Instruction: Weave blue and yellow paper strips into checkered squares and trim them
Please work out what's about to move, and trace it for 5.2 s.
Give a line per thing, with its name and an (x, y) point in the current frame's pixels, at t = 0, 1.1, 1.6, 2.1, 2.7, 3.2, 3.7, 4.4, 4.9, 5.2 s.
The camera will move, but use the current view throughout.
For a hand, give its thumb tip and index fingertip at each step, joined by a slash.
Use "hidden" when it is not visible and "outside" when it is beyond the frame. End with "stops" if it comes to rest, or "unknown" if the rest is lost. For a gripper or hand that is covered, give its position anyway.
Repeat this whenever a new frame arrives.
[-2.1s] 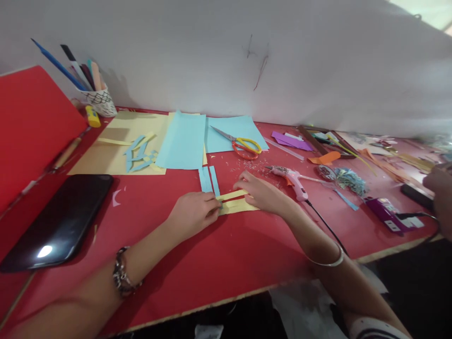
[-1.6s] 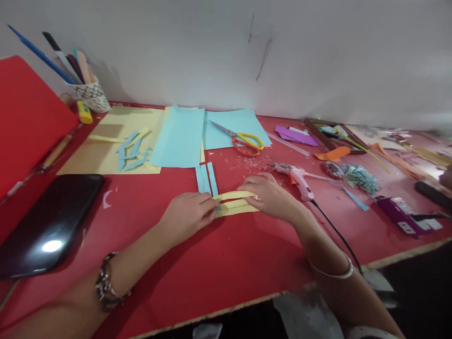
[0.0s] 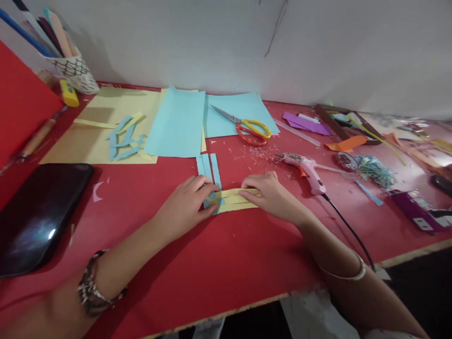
left hand: (214, 202)/(219, 194) (216, 203)/(218, 195) (219, 204)/(212, 196) (209, 195)/(207, 203) (201, 186)/(204, 200) (201, 188)/(201, 202) stops
right hand: (239, 190)/(247, 197) (244, 186)/(252, 194) (241, 183)/(245, 191) (261, 173)/(257, 178) (313, 179)/(313, 177) (243, 188)/(239, 189) (259, 192)/(257, 184) (262, 188)/(254, 185) (311, 179)/(311, 176) (311, 181)/(311, 184)

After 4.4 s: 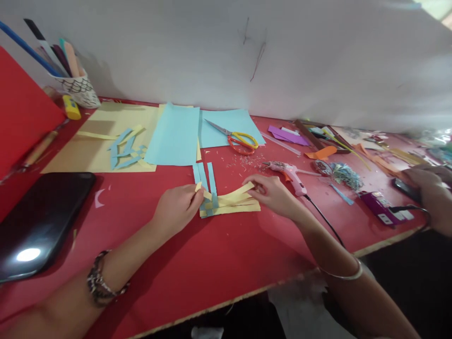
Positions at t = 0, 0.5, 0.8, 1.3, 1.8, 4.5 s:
pink hot glue gun: (290, 174) (289, 172) (288, 171) (295, 161) (255, 185) (291, 170)
right hand: (250, 191)/(243, 189) (291, 183)/(292, 180) (293, 184)/(293, 188) (289, 183)/(294, 180) (250, 199)/(262, 188) (283, 177)/(287, 169)

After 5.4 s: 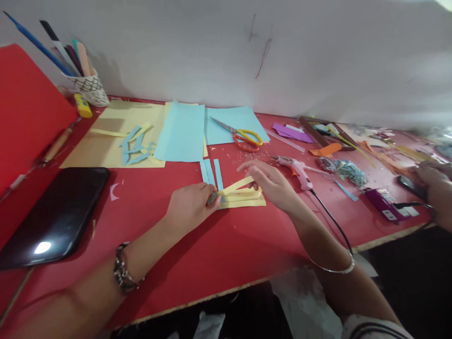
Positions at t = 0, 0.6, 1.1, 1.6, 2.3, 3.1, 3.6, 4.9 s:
right hand: (248, 169)/(239, 177) (259, 184)/(250, 185) (259, 189)/(251, 190) unknown

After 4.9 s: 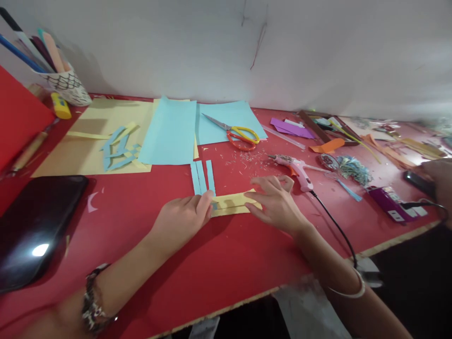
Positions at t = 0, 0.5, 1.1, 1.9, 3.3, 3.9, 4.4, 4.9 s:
woven blue and yellow paper strips: (218, 201) (217, 202) (217, 201) (216, 203) (213, 193) (211, 196) stops
left hand: (205, 203)/(206, 199) (196, 200)/(194, 212) (197, 199)/(192, 212) (204, 214)/(200, 194) (194, 201)/(199, 194) (199, 192)/(191, 170) (202, 192)/(194, 168) (199, 190)/(192, 167)
right hand: (247, 200)/(244, 199) (245, 202)/(242, 201) (255, 195)/(254, 204) (256, 195)/(250, 189) (213, 210)/(208, 185) (216, 199)/(215, 182) (213, 200)/(217, 206) (241, 167)/(233, 163)

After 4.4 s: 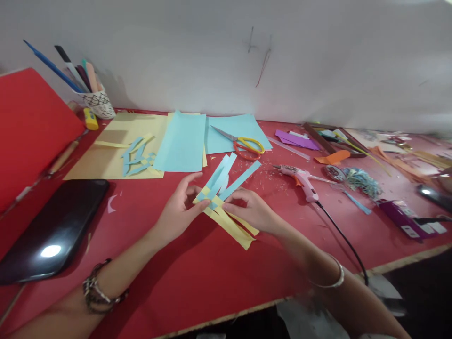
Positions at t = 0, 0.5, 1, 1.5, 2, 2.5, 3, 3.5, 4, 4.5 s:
woven blue and yellow paper strips: (218, 202) (217, 202) (214, 224) (219, 209) (220, 212) (212, 230) (209, 222) (205, 213) (208, 207) (207, 208)
left hand: (210, 198)/(203, 175) (207, 196)/(201, 174) (216, 207)/(210, 178) (211, 205)/(204, 216) (212, 205)/(205, 215) (216, 208)/(212, 215) (209, 199)/(205, 207) (212, 200)/(209, 207) (214, 211)/(214, 195) (213, 210)/(213, 200)
right hand: (220, 206)/(223, 212) (246, 176)/(240, 172) (222, 207)/(220, 204) (230, 193)/(235, 203) (229, 195)/(234, 206) (213, 213)/(229, 222) (218, 212)/(228, 220) (216, 224)/(227, 222) (221, 220)/(229, 221) (223, 217)/(232, 218)

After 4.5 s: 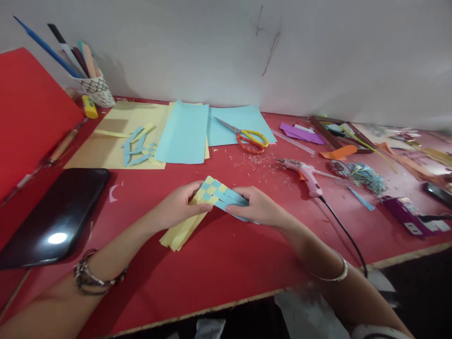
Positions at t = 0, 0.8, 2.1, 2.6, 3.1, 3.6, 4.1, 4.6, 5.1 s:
woven blue and yellow paper strips: (210, 200) (212, 214) (213, 215) (214, 213) (213, 212) stops
pink hot glue gun: (305, 173) (305, 173) (305, 173) (305, 173) (305, 173) (298, 166) (252, 183) (247, 185) (253, 183)
left hand: (216, 202)/(216, 193) (207, 202)/(205, 194) (206, 208)/(216, 205) (211, 196)/(209, 204) (206, 193)/(197, 209) (201, 189)/(192, 209) stops
right hand: (226, 209)/(235, 210) (225, 211)/(220, 195) (235, 199)/(243, 206) (262, 174)/(252, 170) (311, 189)/(310, 196) (297, 186)/(297, 184) (253, 201)/(260, 185) (252, 202)/(256, 186) (262, 200)/(262, 185)

